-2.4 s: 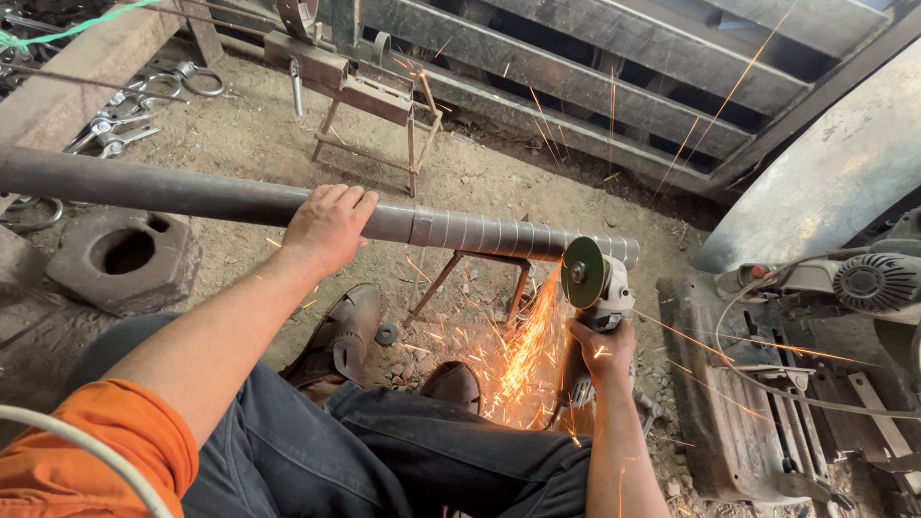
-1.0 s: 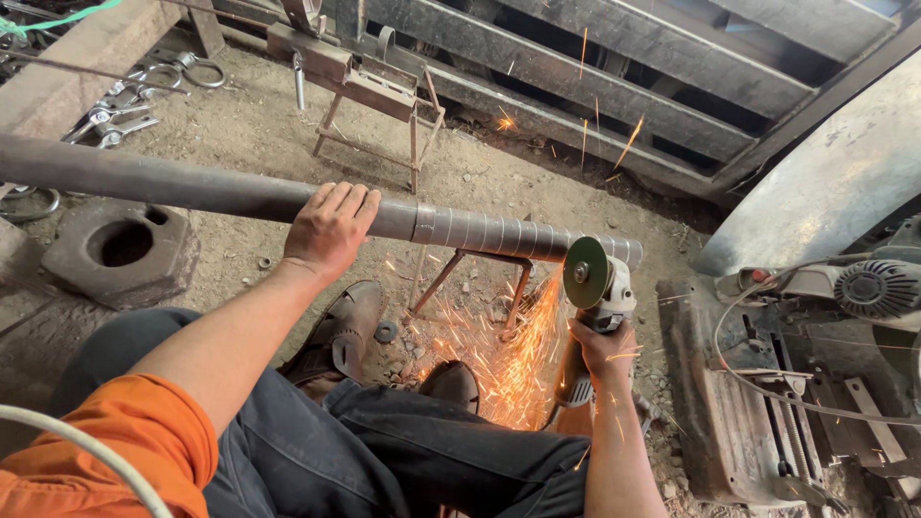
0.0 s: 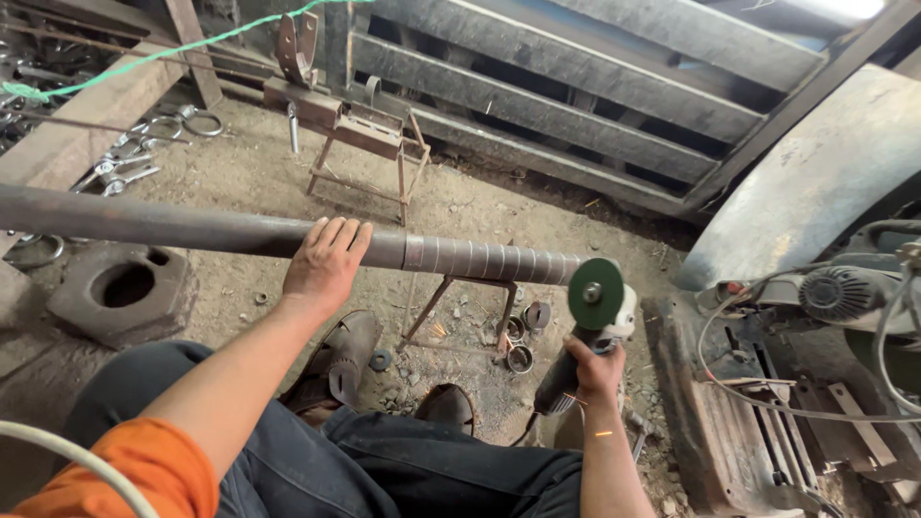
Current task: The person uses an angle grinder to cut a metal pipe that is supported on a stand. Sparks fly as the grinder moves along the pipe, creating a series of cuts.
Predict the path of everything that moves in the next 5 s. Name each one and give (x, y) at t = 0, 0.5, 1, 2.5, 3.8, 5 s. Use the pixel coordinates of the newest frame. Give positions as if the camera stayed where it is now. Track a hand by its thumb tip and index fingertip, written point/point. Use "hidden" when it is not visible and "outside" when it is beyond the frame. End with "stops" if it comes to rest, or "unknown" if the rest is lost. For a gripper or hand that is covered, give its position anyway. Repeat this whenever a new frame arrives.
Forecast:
angle grinder with green disc: (593, 334) (611, 344) (615, 351) (618, 364) (598, 348) (594, 344)
left hand: (350, 254)/(366, 223) outside outside outside (334, 267)/(336, 211) (322, 260)/(336, 217)
right hand: (568, 336)/(582, 326) (590, 337)/(610, 335) (594, 343)/(617, 345) (596, 360)/(619, 363) (573, 351)/(592, 344) (569, 348)/(592, 343)

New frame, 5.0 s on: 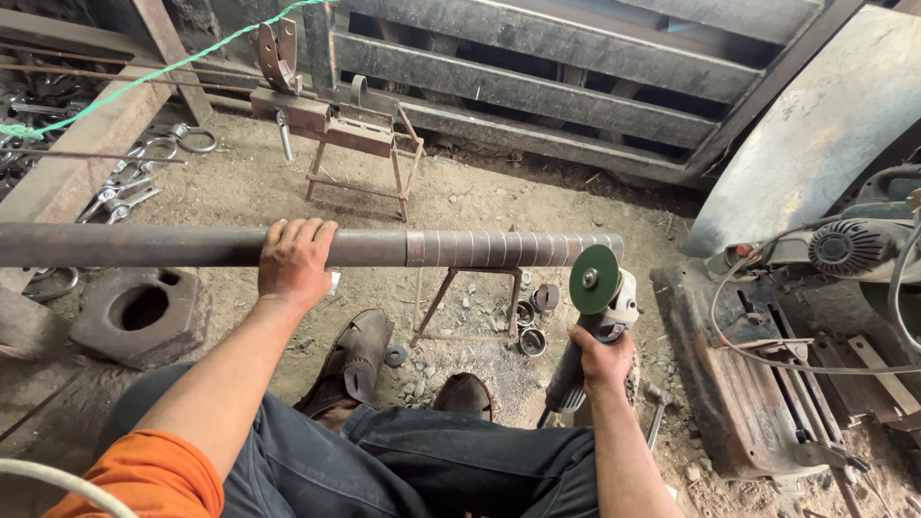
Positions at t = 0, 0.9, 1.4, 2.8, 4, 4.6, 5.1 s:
angle grinder with green disc: (596, 321) (598, 317) (585, 316) stops
long metal pipe with white marks: (311, 248) (330, 245) (332, 245) (325, 243) stops
left hand: (321, 266)/(330, 223) (329, 262)/(340, 222) (342, 268)/(333, 235) stops

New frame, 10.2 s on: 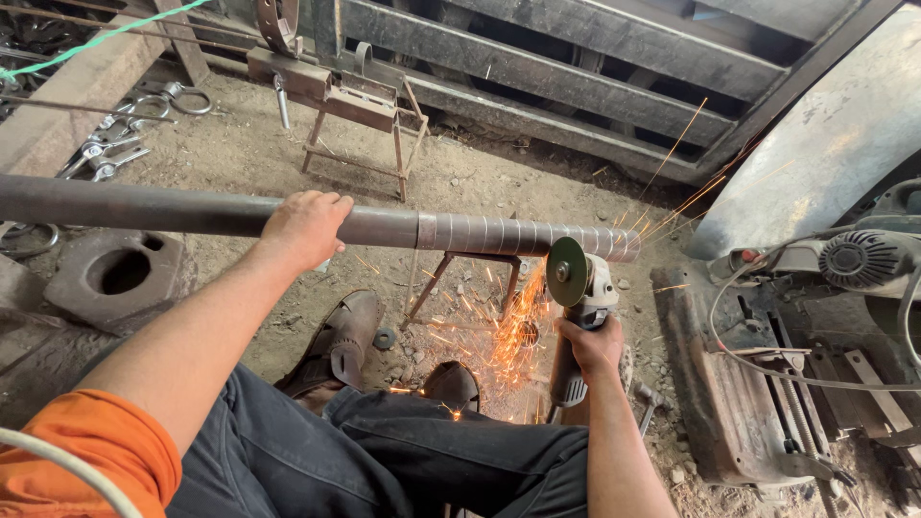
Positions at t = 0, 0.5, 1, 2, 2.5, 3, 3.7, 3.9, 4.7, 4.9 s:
long metal pipe with white marks: (319, 222) (319, 221) (318, 221) (322, 220) (293, 220) (294, 219) (296, 223) (291, 223) (297, 223) (299, 223)
left hand: (343, 250)/(342, 209) (343, 248)/(345, 204) (341, 247)/(346, 197) (341, 244)/(346, 198) (339, 233)/(348, 200) (340, 229)/(350, 199) (340, 228)/(350, 203) (340, 230)/(350, 205) (347, 251)/(349, 211) (349, 251)/(352, 206)

